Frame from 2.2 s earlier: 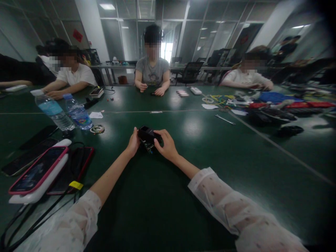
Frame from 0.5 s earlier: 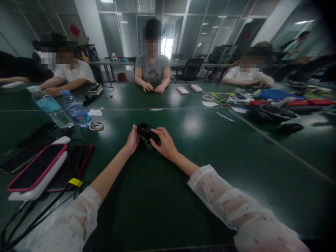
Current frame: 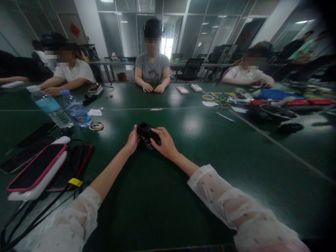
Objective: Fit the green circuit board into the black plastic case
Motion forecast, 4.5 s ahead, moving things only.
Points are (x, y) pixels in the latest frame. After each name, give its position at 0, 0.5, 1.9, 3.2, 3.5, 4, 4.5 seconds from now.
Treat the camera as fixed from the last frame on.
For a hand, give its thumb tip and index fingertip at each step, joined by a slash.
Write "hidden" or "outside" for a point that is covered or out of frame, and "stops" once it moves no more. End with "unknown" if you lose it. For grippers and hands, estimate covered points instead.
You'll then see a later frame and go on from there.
black plastic case: (149, 132) (149, 132) (161, 128) (162, 124) (149, 129) (148, 132) (147, 133)
right hand: (152, 140)/(152, 129) (153, 139)/(152, 129) (164, 134)/(165, 126) (165, 130)/(166, 123) (154, 137)/(153, 128) (152, 139)/(152, 129) (152, 140)/(150, 130)

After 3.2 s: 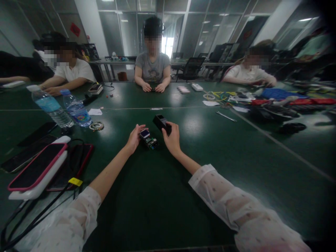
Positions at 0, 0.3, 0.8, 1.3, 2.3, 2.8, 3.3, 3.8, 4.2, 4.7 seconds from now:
black plastic case: (162, 124) (149, 129) (148, 132) stops
left hand: (137, 124)/(145, 126) (131, 124)/(140, 126) (132, 124)/(139, 127) (132, 125)/(139, 126) (138, 127)/(140, 128) stops
right hand: (165, 129)/(166, 123) (154, 137)/(153, 127) (152, 139)/(151, 129) stops

